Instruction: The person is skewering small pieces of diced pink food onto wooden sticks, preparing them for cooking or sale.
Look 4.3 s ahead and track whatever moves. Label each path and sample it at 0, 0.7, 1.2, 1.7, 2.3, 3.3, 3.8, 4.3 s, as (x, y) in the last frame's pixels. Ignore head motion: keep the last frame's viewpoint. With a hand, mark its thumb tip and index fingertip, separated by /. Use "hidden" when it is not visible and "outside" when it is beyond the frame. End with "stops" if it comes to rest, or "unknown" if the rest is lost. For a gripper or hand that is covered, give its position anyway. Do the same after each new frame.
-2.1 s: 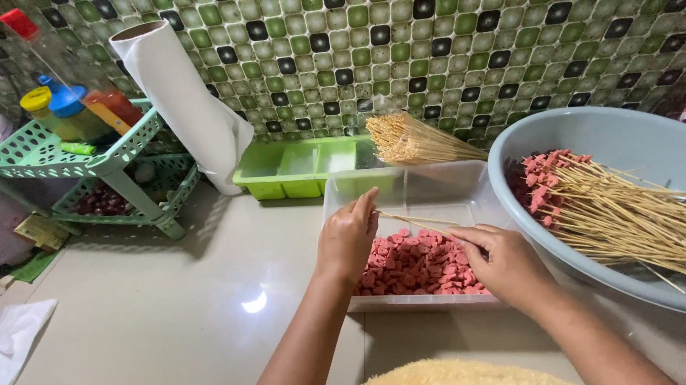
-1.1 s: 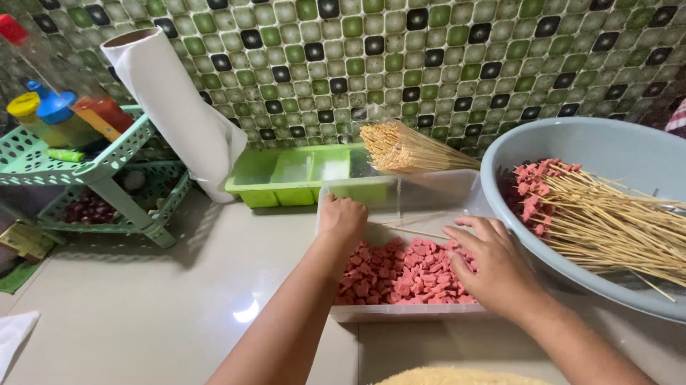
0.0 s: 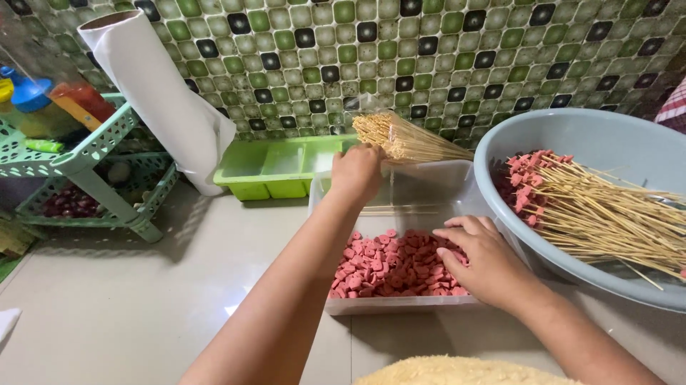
thin wooden skewer: hidden hidden hidden hidden (491, 174) (370, 213) (381, 216) (396, 220)
left hand: (376, 164)/(381, 161) (358, 160)/(358, 164) (355, 152)/(356, 165) (307, 110)/(310, 118) (462, 255)/(452, 259) (346, 237)/(351, 237) (418, 244)/(417, 246) (363, 237)/(342, 204)
right hand: (441, 252)/(436, 235) (442, 254)/(434, 238) (440, 253)/(432, 235) (439, 249)/(431, 234) (472, 211)/(457, 183) (449, 239)/(438, 239) (436, 240)/(420, 233) (448, 233)/(437, 227)

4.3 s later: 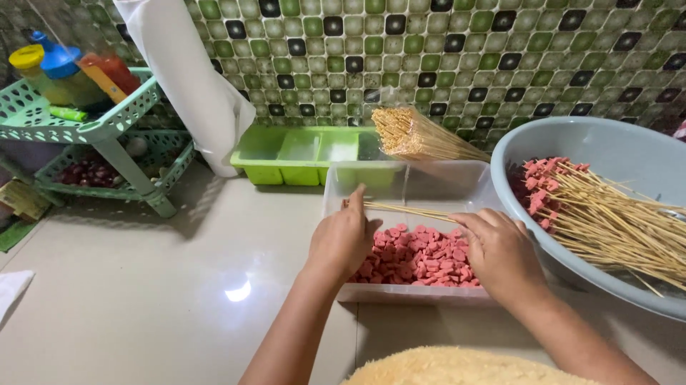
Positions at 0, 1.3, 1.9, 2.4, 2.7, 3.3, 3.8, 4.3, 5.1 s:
small pink food piece: hidden hidden (385, 209) (367, 189) (368, 194) (370, 201) (373, 193) hidden hidden
left hand: (378, 225)/(359, 192) (379, 243)/(377, 247) (382, 205)/(382, 200) (367, 191)/(362, 183) (368, 201)/(368, 190) (371, 204)/(370, 195) (371, 199)/(372, 193) (374, 207)/(379, 199) (353, 198)/(357, 203)
right hand: (462, 228)/(451, 222) (465, 231)/(450, 226) (457, 239)/(443, 232) (458, 241)/(442, 232) (460, 240)/(443, 231) (462, 237)/(444, 229) (462, 239)/(443, 232) (461, 238)/(443, 230) (455, 242)/(446, 224)

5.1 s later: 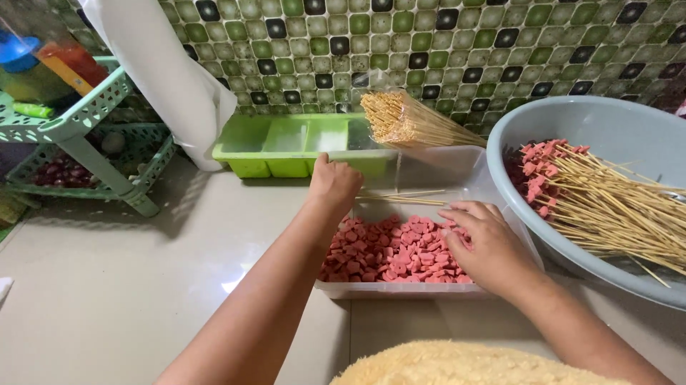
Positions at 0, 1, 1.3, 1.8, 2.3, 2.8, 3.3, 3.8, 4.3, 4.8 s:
thin wooden skewer: hidden hidden hidden hidden (477, 178) (416, 212) (414, 209) (413, 209) (413, 214) (416, 218)
left hand: (343, 190)/(348, 195) (370, 139)/(373, 143) (367, 135)/(373, 136) (344, 81)/(354, 69) (507, 266)/(498, 271) (400, 255)/(393, 251) (394, 223)/(393, 216) (367, 199)/(365, 193) (373, 200)/(367, 191) (386, 206)/(372, 200)
right hand: (449, 234)/(439, 215) (446, 230)/(435, 227) (448, 229)/(436, 227) (446, 230)/(441, 217) (494, 178)/(475, 172) (454, 228)/(441, 219) stops

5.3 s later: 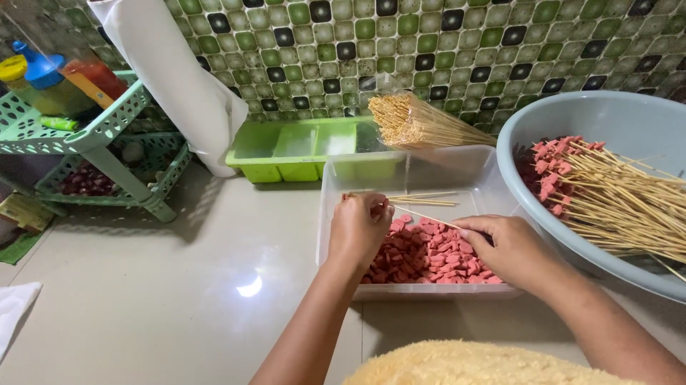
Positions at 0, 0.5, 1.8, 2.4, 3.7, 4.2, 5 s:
thin wooden skewer: (424, 216) (412, 200) hidden hidden hidden hidden hidden
thin wooden skewer: hidden hidden hidden hidden hidden (460, 177) (463, 157)
left hand: (390, 212)/(385, 203) (378, 201)/(375, 199) (383, 149)/(388, 146) (377, 139)/(381, 145) (352, 90)/(352, 94) (495, 262)/(494, 257) (393, 256)/(387, 260)
right hand: (466, 229)/(452, 226) (468, 233)/(467, 188) (463, 232)/(456, 211) (463, 234)/(453, 217) (464, 232)/(454, 219) (475, 204)/(453, 192) (477, 212)/(458, 201)

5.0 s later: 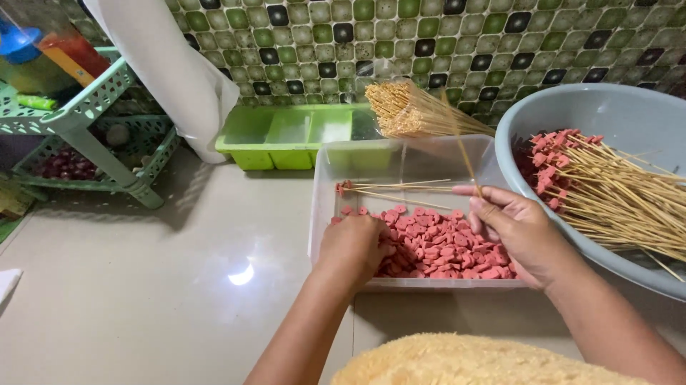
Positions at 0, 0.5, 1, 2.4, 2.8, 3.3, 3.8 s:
thin wooden skewer: (462, 148) (440, 165) (408, 192) (399, 207) (404, 206) (405, 206) (403, 200)
left hand: (387, 248)/(380, 251) (366, 243)/(390, 232) (368, 224)/(375, 204) (349, 192)/(339, 178) (366, 198)/(364, 179) (369, 203)/(367, 181) (363, 208)/(361, 213)
right hand: (474, 204)/(455, 193) (464, 216)/(445, 206) (455, 226)/(443, 216) (447, 223)/(434, 221) (450, 220)/(438, 219) (450, 221)/(439, 220) (448, 225)/(443, 198)

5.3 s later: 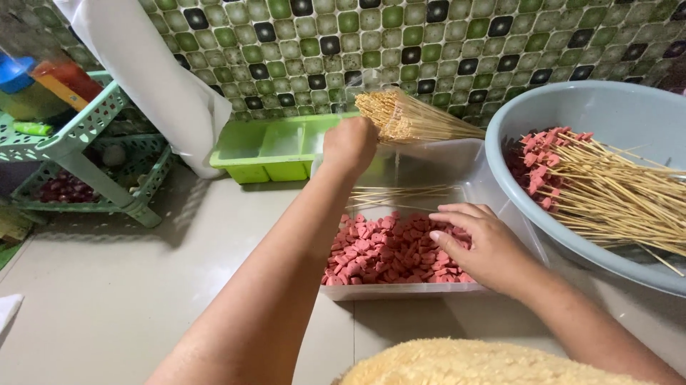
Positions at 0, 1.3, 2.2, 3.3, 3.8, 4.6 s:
thin wooden skewer: hidden hidden (427, 173) (401, 193) stops
left hand: (370, 137)/(369, 141) (417, 154)/(412, 158) (407, 232)/(401, 226) (379, 240)/(382, 234) (383, 247)/(385, 245) (386, 247)/(392, 230)
right hand: (436, 236)/(431, 218) (444, 216)/(432, 220) (459, 218)/(444, 199) (461, 233)/(437, 228) (455, 227)/(438, 219) (456, 229)/(439, 232)

